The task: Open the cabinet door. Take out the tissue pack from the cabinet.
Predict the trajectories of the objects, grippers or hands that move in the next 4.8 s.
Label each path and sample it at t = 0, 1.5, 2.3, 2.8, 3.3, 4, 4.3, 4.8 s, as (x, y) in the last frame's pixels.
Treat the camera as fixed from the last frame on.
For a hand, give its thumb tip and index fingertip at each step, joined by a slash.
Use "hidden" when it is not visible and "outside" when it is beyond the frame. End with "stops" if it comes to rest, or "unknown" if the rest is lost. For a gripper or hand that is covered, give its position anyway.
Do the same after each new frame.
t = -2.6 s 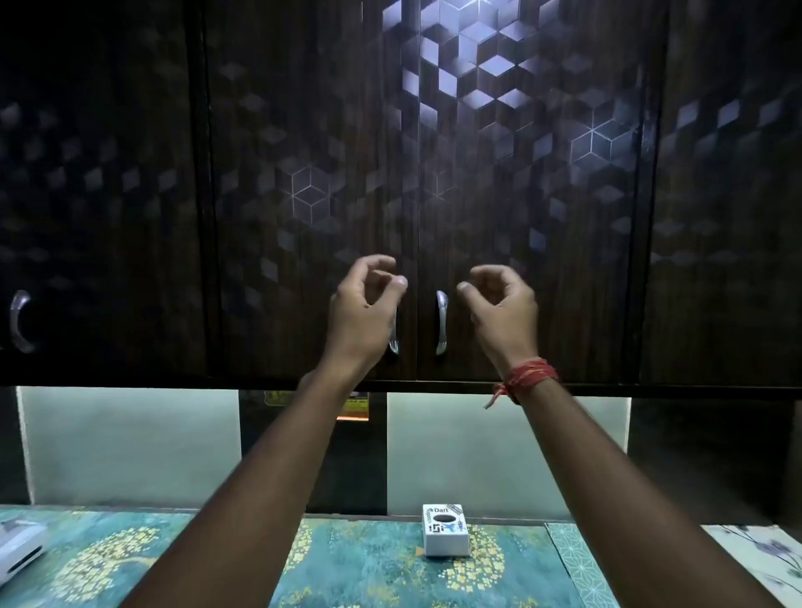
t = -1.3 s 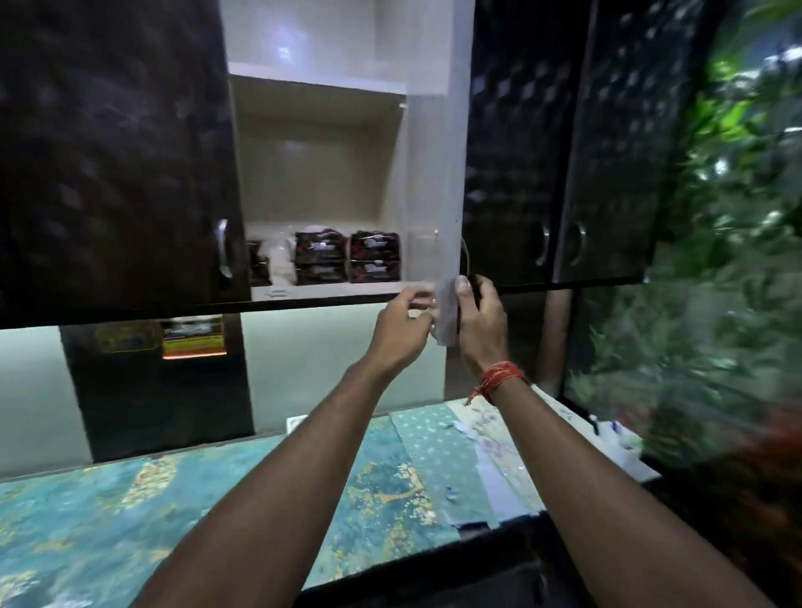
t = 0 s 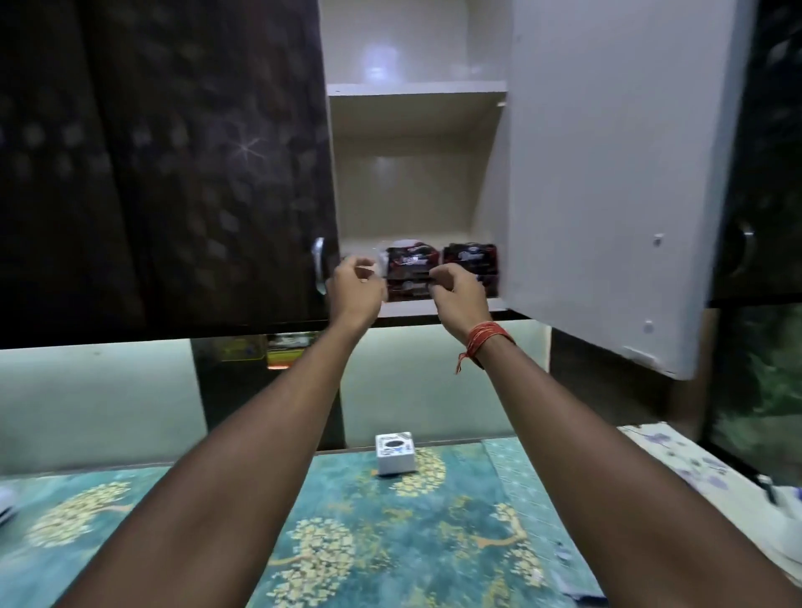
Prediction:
dark cabinet door with white inside (left-hinged): (226, 163) (8, 157) (82, 232) stops
Dove plastic tissue pack: hidden (300, 266) (300, 266) (300, 266) (300, 266) (328, 265) (326, 263) (322, 274)
left hand: (373, 276)/(376, 263) outside (161, 269)/(166, 258) (329, 265)/(335, 258) (334, 262)/(342, 253) (300, 252)/(297, 254) (305, 250)/(308, 261) (287, 301)/(276, 281)
right hand: (436, 288)/(428, 275) outside (205, 281)/(218, 261) (380, 259)/(409, 230) (379, 258)/(394, 236) (349, 252)/(361, 250) (339, 253)/(351, 256) (338, 282)/(371, 260)

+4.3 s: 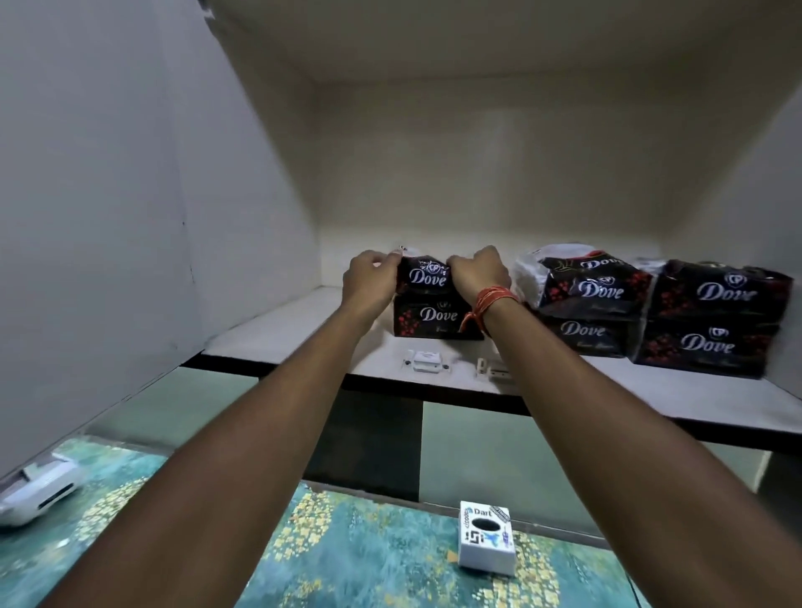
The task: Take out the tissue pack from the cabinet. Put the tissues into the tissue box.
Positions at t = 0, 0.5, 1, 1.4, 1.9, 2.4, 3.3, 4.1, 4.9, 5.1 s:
Dove plastic tissue pack: (426, 273) (420, 313) (408, 569) outside (395, 595) (395, 600) (371, 570) stops
stack of white tissues: hidden (410, 312) (406, 563) (406, 599) (399, 587) (402, 600) (405, 606) (398, 589) stops
white tissue box with stickers: (486, 537) (486, 537) (486, 537) (486, 537) (486, 537) (486, 537) (486, 537) (464, 579) outside (442, 582)
square tissue box base with four feet: hidden hidden hidden hidden hidden hidden hidden (432, 557) (417, 586) (411, 567)
left hand: (396, 248)/(398, 265) (352, 344)/(338, 305) (399, 604)/(400, 594) outside outside outside outside/(339, 587) (449, 564)/(437, 539) (438, 597)/(429, 589) (426, 565)/(426, 593)
right hand: (450, 258)/(467, 263) (450, 328)/(520, 287) (425, 601)/(440, 576) (454, 562)/(444, 559) (415, 574)/(406, 592) outside outside (470, 556)/(460, 567) (463, 550)/(452, 577) (443, 560)/(450, 582)

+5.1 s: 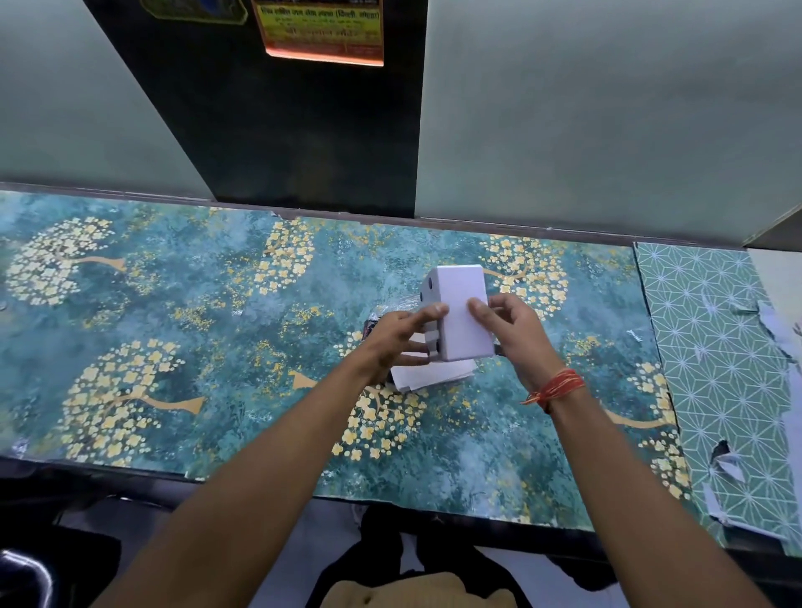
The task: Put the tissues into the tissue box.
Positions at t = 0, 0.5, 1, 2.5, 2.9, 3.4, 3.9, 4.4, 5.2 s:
stack of white tissues: (431, 374) (431, 374) (431, 374) (383, 310) (415, 332) (447, 344) (450, 348) (448, 352) (448, 355)
white tissue box with stickers: (460, 312) (464, 312) (497, 316) (466, 342) (465, 367) (451, 378) (445, 367) stops
square tissue box base with four feet: (430, 313) (423, 317) (336, 340) (343, 352) stops
left hand: (448, 309)/(442, 324) (426, 308)/(435, 327) (368, 333)/(307, 348) (382, 322)/(380, 322) (410, 343)/(410, 336) (429, 327)/(422, 328) (426, 341)/(411, 333) (424, 347)/(416, 326) (333, 354)/(316, 354)
right hand: (469, 300)/(472, 315) (478, 291)/(462, 321) (535, 300)/(510, 302) (502, 328)/(474, 348) (509, 327)/(507, 338) (479, 332)/(481, 324) (476, 334)/(485, 324) (477, 345)/(476, 324) (363, 368)/(370, 361)

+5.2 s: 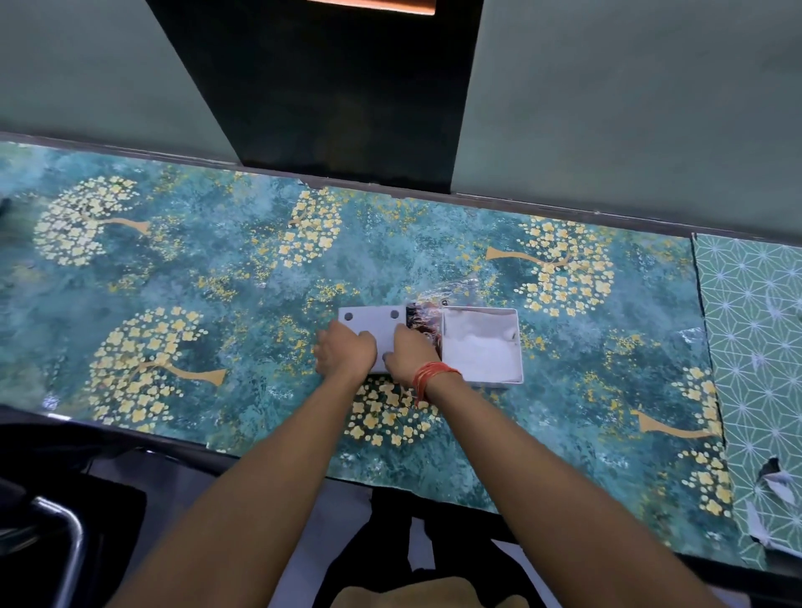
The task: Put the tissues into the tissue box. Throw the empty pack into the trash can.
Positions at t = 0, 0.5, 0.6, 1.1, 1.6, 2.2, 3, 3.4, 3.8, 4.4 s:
Dove plastic tissue pack: (425, 318) (425, 318) (425, 318) (425, 318) (425, 318) (425, 318) (425, 318) (425, 318) (475, 351) (513, 413)
white tissue box with stickers: (481, 349) (481, 349) (481, 349) (487, 366) (488, 365) (499, 298) (505, 238) (495, 233) stops
square tissue box base with four feet: (373, 335) (457, 317) (479, 330) (488, 349) (494, 351) hidden hidden hidden hidden hidden
left hand: (359, 335)/(341, 334) (427, 304)/(425, 298) (447, 322)/(452, 332) (450, 340)/(446, 358) (458, 336)/(464, 345) (485, 289)/(466, 282) (480, 238)/(486, 241) (453, 271)/(434, 248) (419, 327)/(430, 324) (448, 328)/(463, 358)
right hand: (390, 353)/(397, 345) (496, 315)/(500, 305) (515, 330)/(513, 328) (520, 345)/(522, 347) (516, 352)/(513, 341) (514, 290)/(511, 301) (534, 227)/(532, 234) (544, 261)/(559, 254) (496, 365)/(495, 367) (541, 350)/(550, 355)

